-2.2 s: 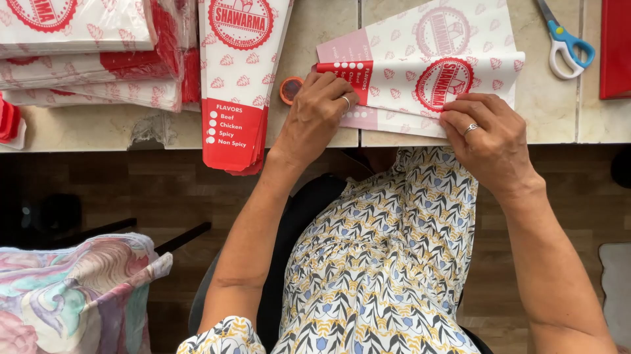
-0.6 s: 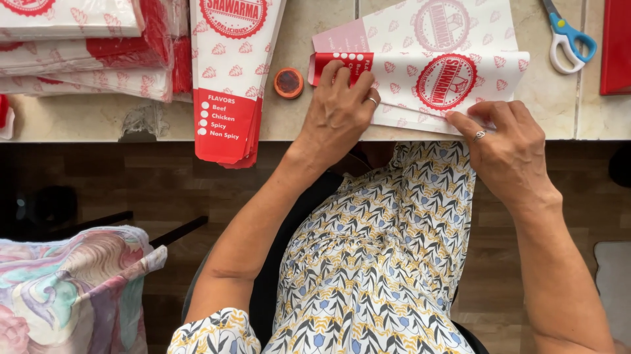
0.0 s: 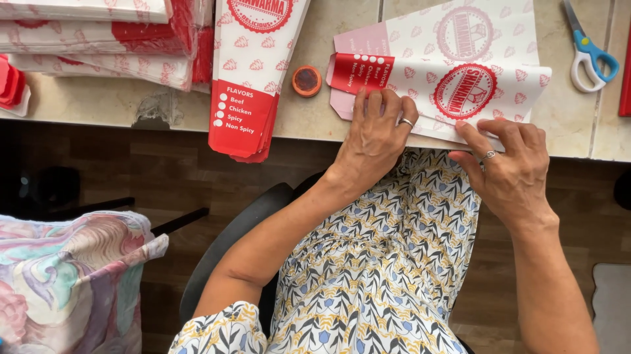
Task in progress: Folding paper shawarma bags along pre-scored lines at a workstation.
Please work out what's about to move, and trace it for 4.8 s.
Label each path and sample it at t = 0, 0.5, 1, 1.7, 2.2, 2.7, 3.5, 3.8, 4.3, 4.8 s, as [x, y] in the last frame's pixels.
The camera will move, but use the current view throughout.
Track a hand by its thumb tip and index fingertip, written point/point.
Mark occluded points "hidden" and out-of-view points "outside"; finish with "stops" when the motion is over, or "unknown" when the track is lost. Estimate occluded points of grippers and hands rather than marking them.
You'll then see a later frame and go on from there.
red and white shawarma paper bag: [440, 88] [449, 85] [393, 70] [436, 74] [435, 81] [451, 73] [447, 86] [444, 90] [446, 71] [262, 48]
round orange cap: [307, 81] [307, 81] [395, 74] [341, 52] [531, 68] [348, 54] [526, 137] [581, 120] [577, 123] [582, 124]
left hand: [389, 118]/[403, 100] [397, 114]/[405, 99] [388, 127]/[423, 109] [391, 135]/[414, 127] [378, 122]/[429, 105] [384, 128]/[427, 110] [418, 158]/[433, 108] [392, 113]/[433, 102] [402, 74]/[392, 77] [294, 105]/[232, 73]
right hand: [450, 149]/[461, 127] [370, 99]/[370, 87] [385, 81]/[381, 64] [335, 63]/[328, 45] [517, 77]/[528, 56] [340, 63]/[336, 51] [504, 143]/[520, 127] [565, 124]/[575, 117] [558, 125]/[580, 115] [562, 127]/[588, 115]

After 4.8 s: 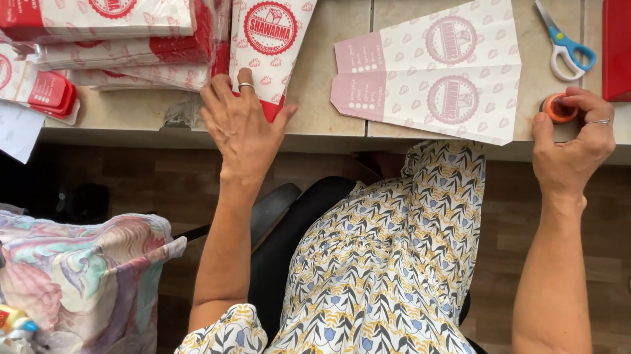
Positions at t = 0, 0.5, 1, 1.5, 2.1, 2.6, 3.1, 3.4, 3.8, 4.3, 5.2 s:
red and white shawarma paper bag: [432, 71] [432, 71] [437, 55] [439, 45] [435, 45] [434, 45] [434, 48] [434, 49] [436, 48] [435, 48] [424, 44]
left hand: [296, 104]/[243, 76] [316, 96]/[261, 58] [391, 120]/[385, 111] [391, 121]/[385, 110] [391, 122]/[386, 109] [390, 124]/[387, 108] [391, 122]/[386, 110] [392, 120]/[387, 108] [392, 119]/[387, 108] [393, 117]/[386, 108] [392, 112]/[386, 113]
right hand: [545, 115]/[567, 100] [510, 116]/[521, 110] [455, 129]/[462, 128] [457, 126]/[462, 123] [450, 129]/[462, 125] [454, 125]/[461, 123] [453, 126]/[461, 127] [448, 127]/[459, 127] [449, 124]/[459, 126] [450, 121]/[460, 125] [397, 116]/[400, 114]

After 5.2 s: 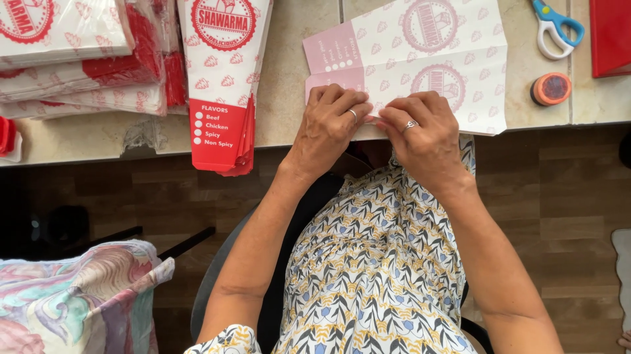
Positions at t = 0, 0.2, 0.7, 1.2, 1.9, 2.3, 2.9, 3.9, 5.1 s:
left hand: [374, 113]/[367, 114] [365, 115]/[360, 108] [331, 113]/[324, 112] [328, 109]/[316, 111] [332, 100]/[314, 106] [338, 109]/[345, 109] [366, 139]/[363, 108] [373, 174]/[388, 108] [370, 170]/[399, 110]
right hand: [379, 115]/[382, 113] [372, 114]/[376, 117] [367, 115]/[371, 115] [368, 108]/[373, 114] [373, 108]/[379, 105] [374, 108]/[379, 105] [410, 110]/[416, 109] [439, 114]/[448, 109] [456, 114]/[474, 110]

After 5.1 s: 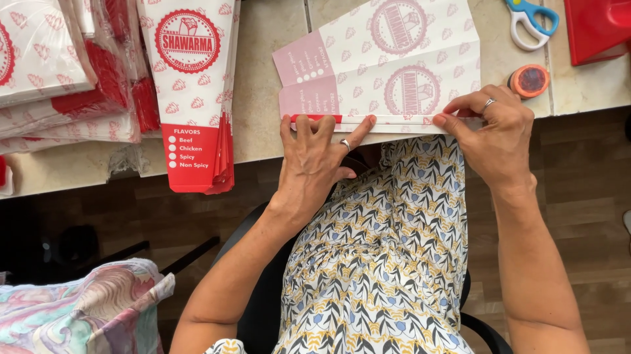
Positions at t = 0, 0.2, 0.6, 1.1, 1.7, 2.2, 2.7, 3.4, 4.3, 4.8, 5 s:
red and white shawarma paper bag: [384, 65] [383, 66] [384, 65] [381, 66] [380, 64] [375, 67] stops
round orange cap: [529, 81] [529, 81] [527, 81] [391, 123] [400, 126] [374, 124] [355, 126] hidden hidden [259, 91] [259, 91]
left hand: [353, 176]/[373, 117] [352, 175]/[372, 116] [354, 175]/[373, 117] [352, 171]/[375, 117] [348, 161]/[371, 117] [352, 164]/[356, 116] [345, 158]/[325, 105] [365, 134]/[350, 120] [287, 111]/[282, 100] [346, 143]/[348, 133] [353, 142]/[349, 131]
right hand: [432, 116]/[449, 111] [441, 114]/[455, 107] [506, 92]/[518, 82] [375, 131]/[381, 116] [383, 134]/[387, 119] [356, 135]/[361, 111] [338, 144]/[349, 91] [356, 129]/[362, 119] [361, 132]/[363, 118] [361, 117]/[371, 118] [360, 117]/[369, 118]

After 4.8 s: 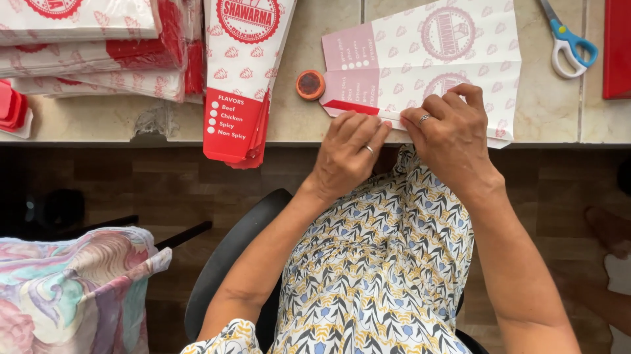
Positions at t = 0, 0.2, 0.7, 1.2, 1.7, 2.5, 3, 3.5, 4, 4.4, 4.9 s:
red and white shawarma paper bag: [425, 67] [424, 66] [421, 58] [421, 63] [422, 80] [426, 85] stops
left hand: [384, 136]/[389, 127] [392, 136]/[391, 124] [402, 130]/[393, 104] [400, 129]/[392, 102] [399, 129]/[391, 104] [358, 93]/[355, 101] [353, 90]/[356, 91] [349, 86]/[357, 93] [360, 87]/[366, 92] [364, 96]/[380, 97] [367, 94]/[372, 100]
right hand: [402, 114]/[411, 116] [402, 114]/[410, 116] [409, 88]/[411, 88] [417, 6]/outside [396, 101]/[403, 109] [410, 112]/[414, 114] [473, 128]/[474, 125] [476, 125]/[480, 124] [481, 124]/[485, 125] [488, 124]/[488, 125] [485, 133]/[486, 128]

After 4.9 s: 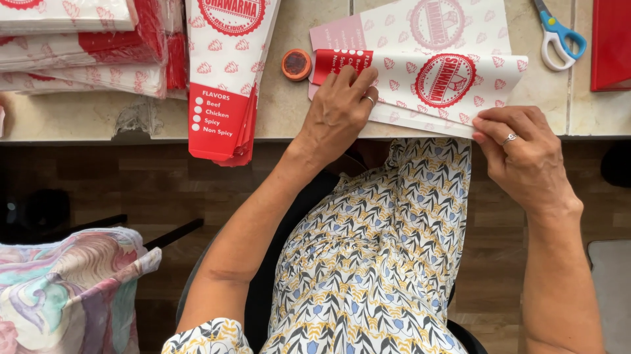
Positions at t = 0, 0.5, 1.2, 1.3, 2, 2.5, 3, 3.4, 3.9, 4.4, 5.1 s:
red and white shawarma paper bag: [420, 79] [417, 78] [423, 78] [432, 70] [424, 77] [429, 73] [417, 79] [417, 76] [419, 77] [414, 76] [248, 30]
round orange cap: [297, 65] [297, 65] [344, 63] [351, 63] [387, 61] [355, 70] [513, 53] [489, 118] [546, 37] [487, 48] [539, 74]
left hand: [358, 89]/[362, 94] [413, 142]/[404, 98] [404, 117]/[402, 90] [414, 140]/[407, 114] [413, 141]/[409, 101] [412, 137]/[411, 103] [412, 135]/[409, 102] [411, 136]/[410, 102] [366, 106]/[407, 100] [372, 101]/[401, 91] [203, 55]/[205, 42]
right hand: [476, 127]/[477, 122] [457, 138]/[466, 124] [309, 61]/[300, 55] [341, 60]/[343, 52] [377, 66]/[371, 58] [345, 75]/[341, 63] [499, 55]/[511, 42] [476, 126]/[481, 115] [534, 36]/[536, 27] [475, 47]/[485, 34] [525, 75]/[535, 62]

